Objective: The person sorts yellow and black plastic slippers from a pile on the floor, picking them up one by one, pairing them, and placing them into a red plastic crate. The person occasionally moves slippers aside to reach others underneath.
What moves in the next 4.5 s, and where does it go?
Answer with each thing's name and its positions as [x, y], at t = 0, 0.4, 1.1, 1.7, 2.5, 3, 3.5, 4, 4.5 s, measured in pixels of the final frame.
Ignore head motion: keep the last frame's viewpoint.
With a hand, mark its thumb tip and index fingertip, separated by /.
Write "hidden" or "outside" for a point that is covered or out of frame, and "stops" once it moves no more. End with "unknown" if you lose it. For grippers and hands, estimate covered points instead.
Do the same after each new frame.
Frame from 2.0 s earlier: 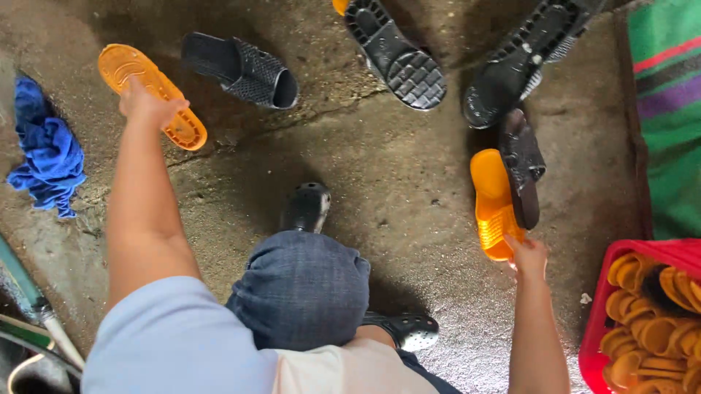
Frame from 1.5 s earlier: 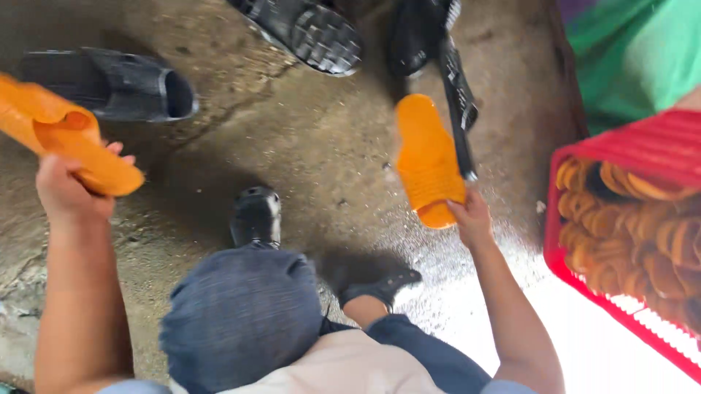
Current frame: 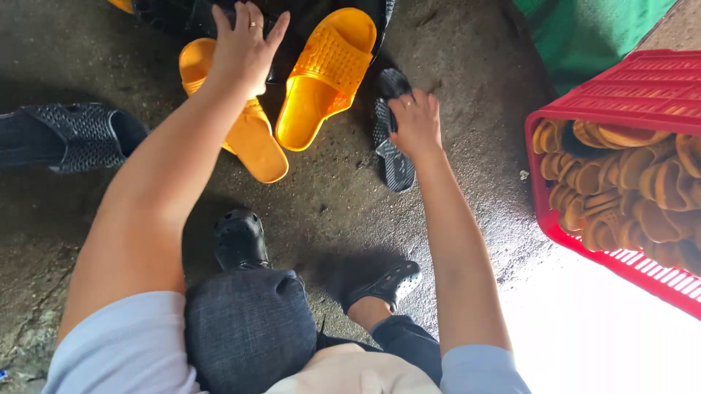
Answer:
black slipper: [394, 131] [394, 131] [370, 135] [395, 160] [422, 163] stops
black slipper: [66, 138] [66, 138] [66, 138] [66, 138] [70, 148] [175, 35] outside stops
black slipper: [208, 22] [232, 41] [261, 74] [350, 164] [366, 179] stops
black slipper: [367, 16] [367, 16] [367, 16] [367, 16] [382, 12] [345, 78] [338, 74] [315, 96] [326, 121]
black slipper: hidden hidden hidden hidden hidden outside outside outside [283, 27]
left hand: [260, 71]/[283, 6] [199, 43]/[202, 3] [277, 83]/[245, 24] [67, 120]/[38, 77] [34, 141]/[30, 116] [183, 44]/outside outside outside [289, 81]/[263, 83]
right hand: [392, 138]/[391, 100] [397, 145]/[395, 93] [408, 152]/[414, 162] [441, 144]/[437, 140] [375, 54]/[385, 57] [362, 144]/[376, 137] [357, 115]/[386, 93] [345, 142]/[343, 143] [351, 129]/[348, 126]

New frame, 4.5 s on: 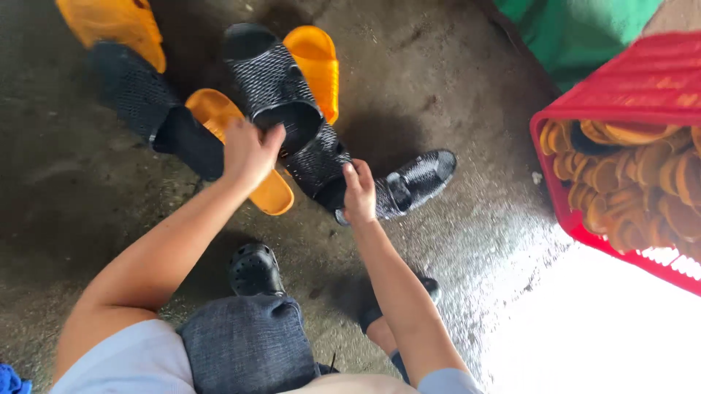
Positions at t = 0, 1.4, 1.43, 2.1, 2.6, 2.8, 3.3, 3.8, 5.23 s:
black slipper: [153, 109] [153, 109] [153, 109] [170, 106] [249, 124] [260, 106] [437, 82] [580, 236] hidden
black slipper: [320, 164] [409, 131] [409, 131] [409, 131] [409, 131] [409, 131] hidden hidden [396, 111]
black slipper: [268, 88] [433, 81] [433, 81] [433, 81] [433, 81] [433, 81] [433, 81] [433, 81] [436, 66]
black slipper: hidden [336, 124] [333, 151] [277, 175] [296, 189] [293, 173] [478, 210] [522, 279] hidden
left hand: [282, 133]/[259, 138] [248, 125]/[248, 112] [248, 139]/[250, 125] [164, 122]/[125, 79] [234, 152]/[220, 108] [231, 134]/[209, 94] [395, 27]/[424, 30] [535, 162]/[536, 155] [404, 115]/[375, 92]
right hand: [347, 166]/[345, 162] [430, 160]/[379, 147] [424, 159]/[369, 149] [324, 207]/[327, 174] [322, 207]/[326, 188] [319, 203]/[322, 183] [499, 248]/[526, 215] [536, 303]/[563, 289] unknown

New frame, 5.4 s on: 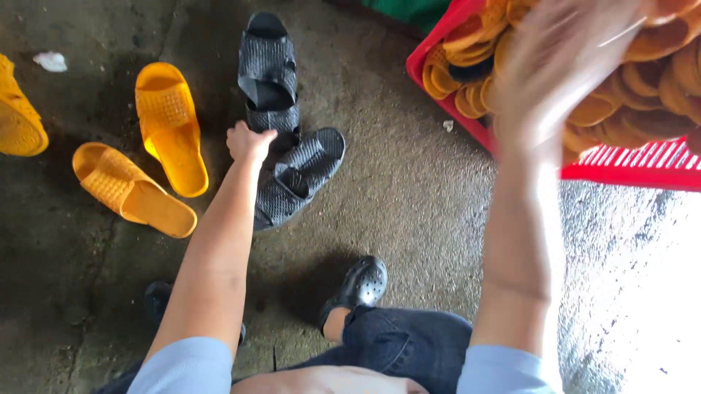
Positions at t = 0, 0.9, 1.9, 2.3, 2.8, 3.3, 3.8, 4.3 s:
yellow slipper: [134, 189] [134, 189] [134, 189] [134, 189] [134, 189] [129, 221] [131, 221] [125, 213]
black slipper: [313, 160] [313, 160] [308, 171] [400, 192] [673, 172] hidden hidden hidden
black slipper: [276, 199] [276, 199] [272, 216] [349, 185] hidden hidden hidden hidden
black slipper: [272, 120] [338, 174] hidden hidden hidden hidden hidden hidden
black slipper: [267, 61] [418, 170] hidden hidden hidden hidden hidden hidden
left hand: [275, 131]/[243, 125] [324, 181]/[314, 128] [283, 192]/[266, 179] [360, 187]/[357, 164] [238, 136]/[203, 114] [148, 227]/[92, 216] [120, 242]/[80, 219] outside
right hand: [523, 53]/[546, 41] [447, 178]/[445, 165] outside [446, 210]/[459, 164] [552, 162]/[561, 142] [620, 93]/[608, 80] [469, 112]/[468, 104] [326, 167]/[321, 138]

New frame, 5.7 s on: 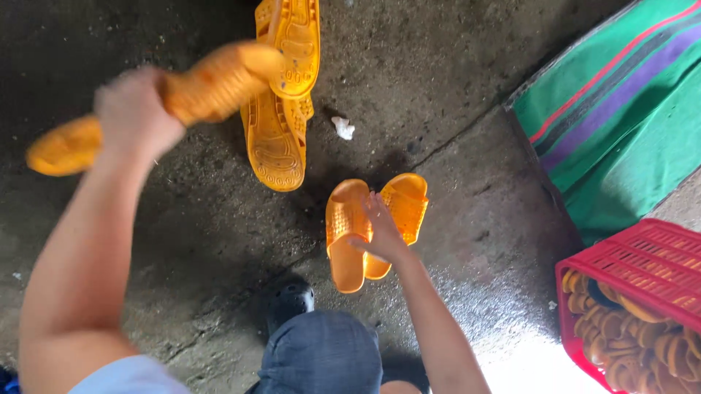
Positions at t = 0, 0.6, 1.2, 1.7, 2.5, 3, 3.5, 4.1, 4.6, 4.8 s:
yellow slipper: [93, 137] [275, 192] [262, 207] [334, 169] [319, 133] [473, 269] outside outside hidden hidden
yellow slipper: [219, 82] [339, 210] [314, 222] [364, 212] [353, 201] [509, 344] outside hidden hidden hidden
nested pair of yellow slippers: [276, 126] [276, 126] [276, 126] [276, 126] [276, 126] [319, 94] [463, 243] outside outside outside
left hand: [190, 113]/[166, 88] [246, 189]/[224, 172] [195, 187]/[203, 192] [300, 134]/[287, 141] [309, 60]/[298, 64] [306, 61]/[312, 56] unknown
right hand: [353, 239]/[362, 195] [385, 219]/[386, 211] [338, 233]/[344, 216] [374, 226]/[388, 185] [362, 220]/[363, 194] [479, 337]/[475, 307] outside outside outside outside

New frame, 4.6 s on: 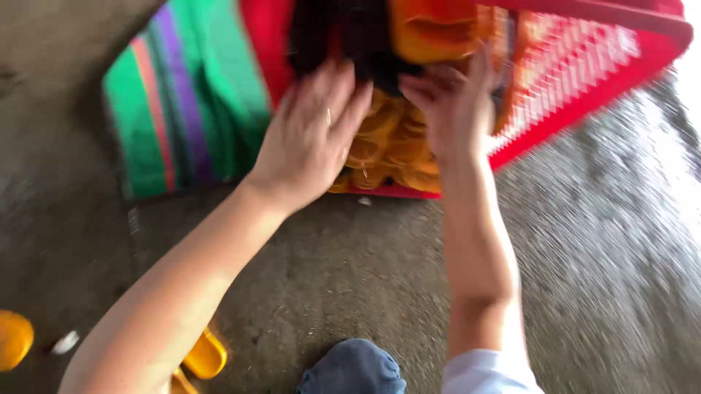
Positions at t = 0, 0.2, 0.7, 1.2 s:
left hand: [336, 127]/[360, 85] [193, 199]/[195, 180] [40, 379]/[3, 384] outside
right hand: [482, 56]/[462, 47] [430, 121]/[439, 97] [188, 282]/[168, 268] [145, 363]/[112, 351]

